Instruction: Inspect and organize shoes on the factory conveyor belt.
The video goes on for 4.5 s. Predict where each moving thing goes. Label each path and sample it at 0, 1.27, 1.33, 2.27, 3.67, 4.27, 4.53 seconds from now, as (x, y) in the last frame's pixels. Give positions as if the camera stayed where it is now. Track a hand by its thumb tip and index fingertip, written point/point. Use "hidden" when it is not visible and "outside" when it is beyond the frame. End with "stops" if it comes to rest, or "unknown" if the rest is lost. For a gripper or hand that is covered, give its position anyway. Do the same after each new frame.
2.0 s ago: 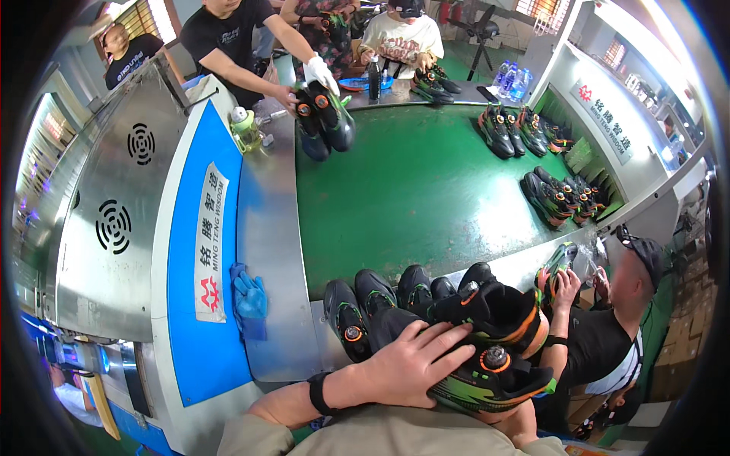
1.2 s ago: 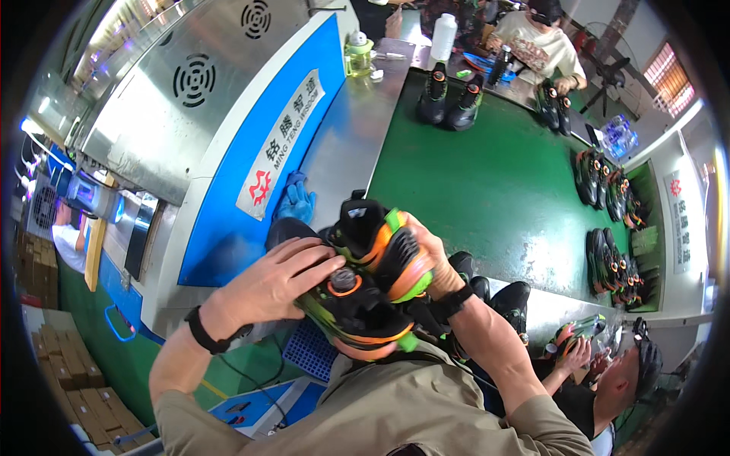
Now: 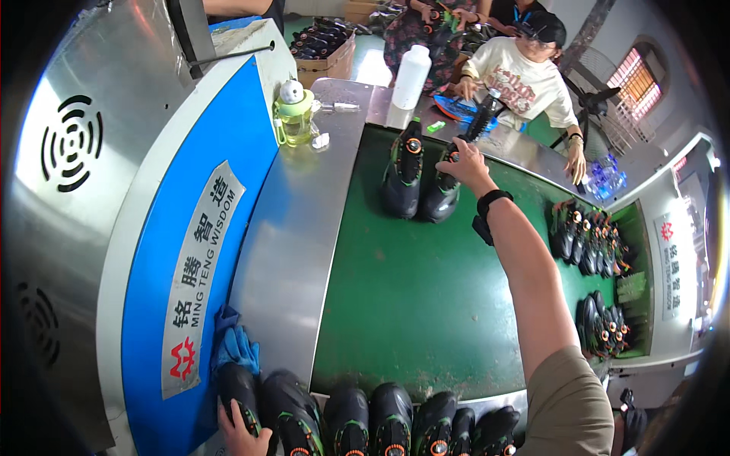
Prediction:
pair of black sneakers with green and orange trim: (269, 416) (259, 384) (258, 382) (258, 396) (272, 410) (285, 400) (289, 406)
pair of black sneakers with green and orange trim: (422, 177) (439, 195) (445, 200) (570, 312) (574, 332) (550, 329) (550, 329)
left hand: (265, 430)/(232, 400) (255, 424)/(227, 397) (252, 425)/(224, 398) (260, 411)/(233, 385) (269, 411)/(236, 388) (283, 400)/(249, 376) (285, 407)/(250, 381)
right hand: (439, 168)/(457, 139) (444, 174)/(458, 167) (448, 178)/(461, 175) (600, 326)/(600, 320) (592, 310)/(592, 302) outside/(519, 436) outside

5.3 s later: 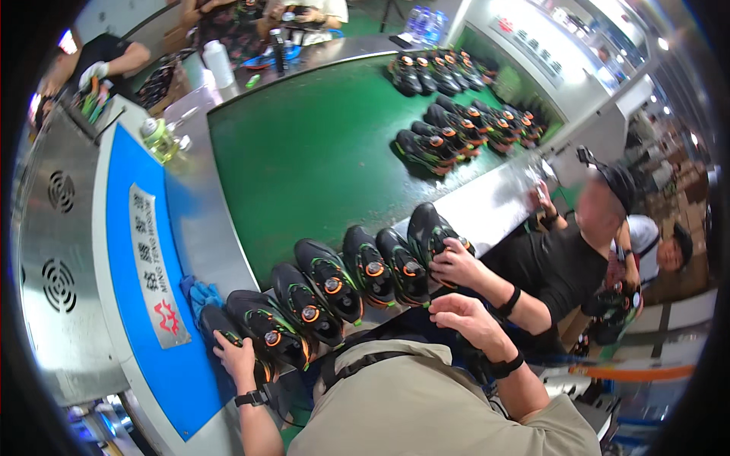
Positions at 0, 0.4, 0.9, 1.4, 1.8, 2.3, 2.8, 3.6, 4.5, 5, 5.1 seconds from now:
pair of black sneakers with green and orange trim: (253, 334) (247, 334) (255, 336) (255, 327) (246, 335) (241, 332) (231, 317) hidden hidden hidden hidden
pair of black sneakers with green and orange trim: (428, 149) (428, 149) (428, 149) (428, 149) (428, 149) (431, 144) (398, 105) (394, 101) stops
pair of black sneakers with green and orange trim: (454, 125) (454, 125) (454, 125) (454, 125) (454, 125) (454, 125) (454, 125) (454, 127) (460, 142) (470, 136) (470, 136)
right hand: (438, 317)/(432, 308) (452, 323)/(451, 312) (420, 290)/(434, 266) (423, 286)/(418, 271) (464, 168)/(465, 157) (450, 156)/(455, 133) (417, 109)/(421, 95) (467, 134)/(471, 121) (443, 120)/(448, 109) (395, 121)/(403, 109) (393, 122)/(405, 116)

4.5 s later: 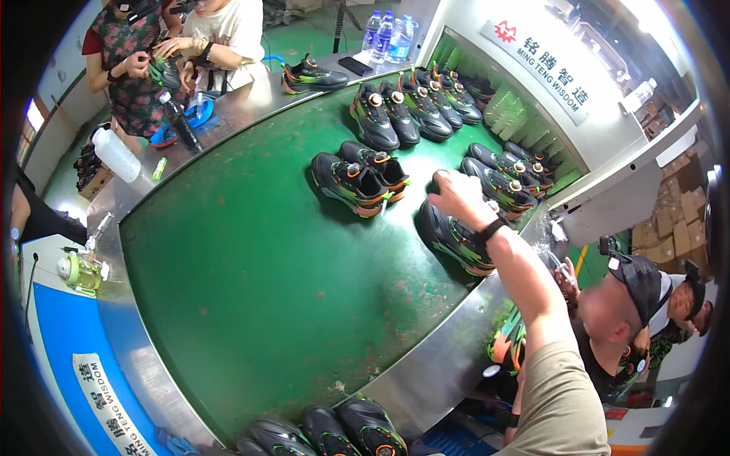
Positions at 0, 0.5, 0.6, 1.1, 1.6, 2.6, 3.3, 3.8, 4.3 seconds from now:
pair of black sneakers with green and orange trim: (359, 179) (359, 174) (357, 174) (379, 225) (403, 255) (428, 242) stops
pair of black sneakers with green and orange trim: (460, 231) (476, 213) stops
pair of black sneakers with green and orange trim: (274, 441) (274, 441) (274, 441) (274, 441) (274, 441) (274, 441) (274, 441) (274, 441) (297, 444)
pair of black sneakers with green and orange trim: (384, 116) (384, 116) (384, 116) (384, 116) (384, 116) (340, 136) (353, 130) stops
right hand: (436, 203)/(442, 182) (363, 210)/(374, 184) (361, 210)/(377, 193) (380, 264)/(401, 254) (403, 291)/(419, 283) (362, 156)/(360, 140) (410, 450)/(404, 436) outside outside

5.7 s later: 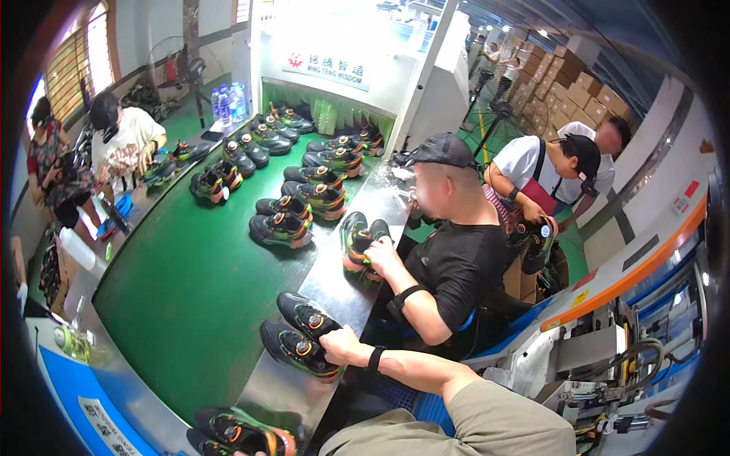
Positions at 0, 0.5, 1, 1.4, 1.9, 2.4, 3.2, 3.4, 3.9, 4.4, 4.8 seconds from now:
pair of black sneakers with green and orange trim: (240, 437) (269, 389) (279, 389) stops
pair of black sneakers with a round tag: (534, 239) (534, 239) (534, 239) (534, 239) (530, 269) (508, 308) (547, 346) (502, 359) outside (245, 443) (236, 446)
left hand: outside (322, 417)/(310, 403) (342, 421)/(352, 405) (507, 329)/(512, 307) (544, 259)/(535, 244) (535, 289)/(527, 262) (542, 382)/(558, 330) (489, 425)/(500, 380) outside outside outside
right hand: (329, 355)/(331, 353) (326, 363)/(324, 350) (559, 269)/(558, 269) (565, 261)/(560, 270) (584, 260)/(569, 267) (540, 268)/(522, 268) (591, 307)/(563, 285) (559, 315)/(506, 294) (244, 452)/(224, 438) (231, 430)/(222, 420) outside/(251, 447)

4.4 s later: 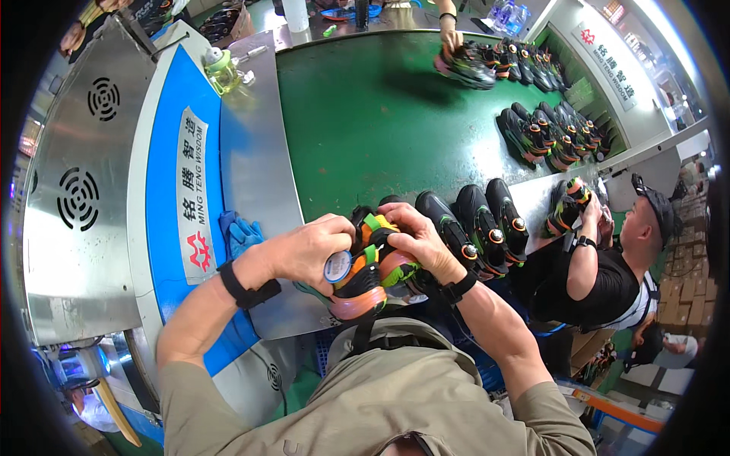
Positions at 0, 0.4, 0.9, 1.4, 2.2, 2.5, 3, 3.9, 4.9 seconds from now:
pair of black sneakers with a round tag: (367, 262) (342, 258) (347, 265) (354, 264) stops
pair of black sneakers with a round tag: hidden hidden hidden hidden (661, 325) (661, 325) (661, 325) (661, 325) (619, 361)
left hand: (333, 290)/(346, 254) (327, 286)/(329, 284) (325, 322)/(351, 318) (450, 432)/(490, 429) (599, 434)/(581, 452) (603, 431)/(589, 450) (473, 283)/(489, 260) (403, 268)/(416, 241) (493, 307)/(502, 295)
right hand: (391, 240)/(385, 224) (379, 296)/(379, 271) (390, 318)/(384, 306) (415, 293)/(412, 281) (512, 324)/(513, 317) (515, 342)/(515, 335) (507, 343)/(505, 336) (587, 398)/(588, 395) (614, 371)/(615, 366)

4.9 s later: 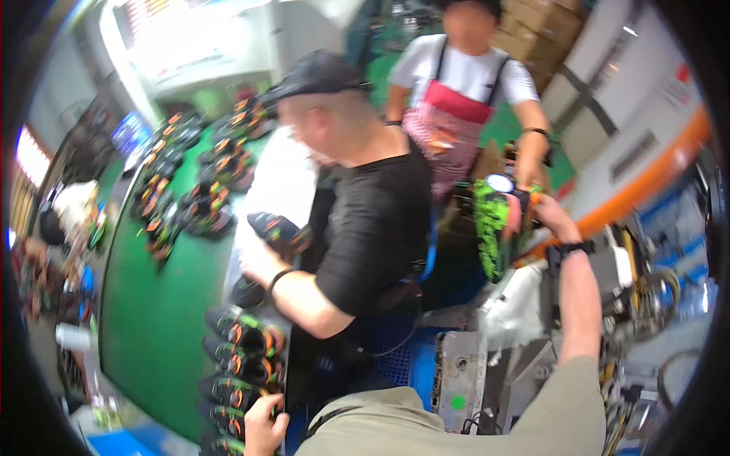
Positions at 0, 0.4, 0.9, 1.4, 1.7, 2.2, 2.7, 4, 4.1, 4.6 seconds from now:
pair of black sneakers with a round tag: (502, 226) (467, 234) (449, 296) (327, 426) (306, 451) (372, 443) (355, 439) (166, 393) (164, 384) (167, 367)
left hand: (284, 414)/(280, 398) (300, 415)/(293, 399) (257, 429)/(248, 417) (291, 454)/(285, 396) (344, 442)/(347, 378) (339, 443)/(343, 391) (333, 446)/(330, 390) (243, 425)/(224, 401) (250, 415)/(229, 392) (236, 413)/(211, 395)
right hand: (524, 208)/(520, 199) (470, 203)/(462, 202) (425, 215)/(414, 207) (432, 370)/(439, 362) (428, 391)/(435, 386) (392, 422)/(404, 414) (379, 426)/(389, 416) (227, 419)/(211, 409) (226, 419)/(210, 409) (225, 406)/(213, 393)

